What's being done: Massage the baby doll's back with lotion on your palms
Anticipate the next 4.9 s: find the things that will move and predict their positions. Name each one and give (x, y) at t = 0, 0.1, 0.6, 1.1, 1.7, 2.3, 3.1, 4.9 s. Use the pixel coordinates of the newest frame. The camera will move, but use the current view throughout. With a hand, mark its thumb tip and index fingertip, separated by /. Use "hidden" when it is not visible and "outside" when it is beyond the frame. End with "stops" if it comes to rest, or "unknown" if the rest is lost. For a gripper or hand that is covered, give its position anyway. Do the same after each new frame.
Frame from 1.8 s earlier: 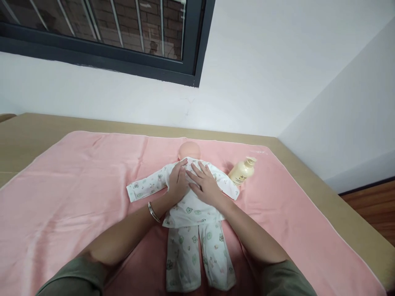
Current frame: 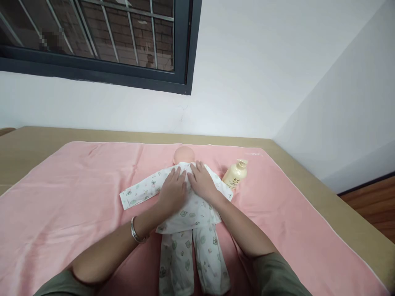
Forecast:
left hand: (184, 180)/(187, 169) (187, 183)/(189, 171) (184, 177)/(180, 166) (179, 172)/(182, 168) (180, 174)/(179, 165) (179, 170)/(181, 166) (182, 177)/(181, 167) (182, 177)/(182, 166)
right hand: (188, 175)/(189, 165) (190, 171)/(192, 162) (190, 172)/(193, 162) (185, 180)/(186, 167) (183, 180)/(185, 169) (184, 186)/(185, 173) (187, 178)/(186, 164) unknown

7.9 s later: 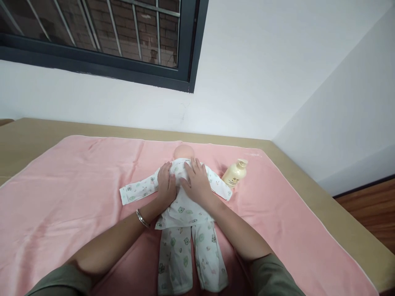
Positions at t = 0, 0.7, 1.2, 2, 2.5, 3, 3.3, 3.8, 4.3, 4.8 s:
left hand: (172, 174)/(171, 162) (218, 153)/(229, 157) (222, 161)/(229, 163) (164, 157)/(183, 155) (172, 163)/(188, 164) (176, 168)/(205, 178) (167, 160)/(193, 157) (169, 156)/(189, 152) (174, 166)/(176, 160) (176, 171)/(178, 164)
right hand: (180, 179)/(182, 164) (242, 165)/(249, 149) (235, 164)/(240, 155) (146, 235)/(159, 186) (162, 223)/(161, 192) (154, 236)/(166, 187) (176, 197)/(181, 165) (164, 224)/(170, 188) (184, 175)/(183, 162) (187, 170)/(190, 161)

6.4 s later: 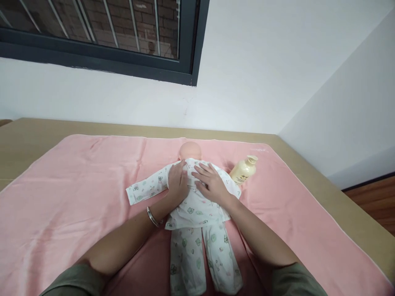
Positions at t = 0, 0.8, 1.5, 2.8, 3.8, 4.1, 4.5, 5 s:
right hand: (196, 181)/(191, 173) (197, 192)/(190, 181) (195, 167)/(194, 159) (196, 170)/(198, 162) (199, 166)/(199, 162) (194, 173)/(194, 164) (193, 175)/(191, 166) (196, 168)/(197, 159)

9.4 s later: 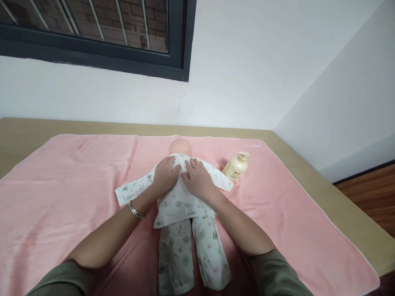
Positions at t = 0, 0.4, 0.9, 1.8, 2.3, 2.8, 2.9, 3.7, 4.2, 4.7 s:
left hand: (177, 165)/(177, 158) (181, 169)/(182, 161) (180, 168)/(179, 158) (178, 168)/(180, 161) (178, 167)/(179, 159) (180, 170)/(181, 161) (179, 169)/(181, 161) (178, 167)/(178, 158) (175, 167)/(177, 158) (169, 166)/(170, 156)
right hand: (184, 170)/(186, 160) (186, 167)/(187, 159) (189, 162)/(192, 155) (184, 167)/(184, 158) (186, 164)/(187, 156) (188, 161)/(189, 154) (188, 164)/(188, 156) (189, 163)/(188, 155) (188, 167)/(191, 153) (180, 173)/(180, 157)

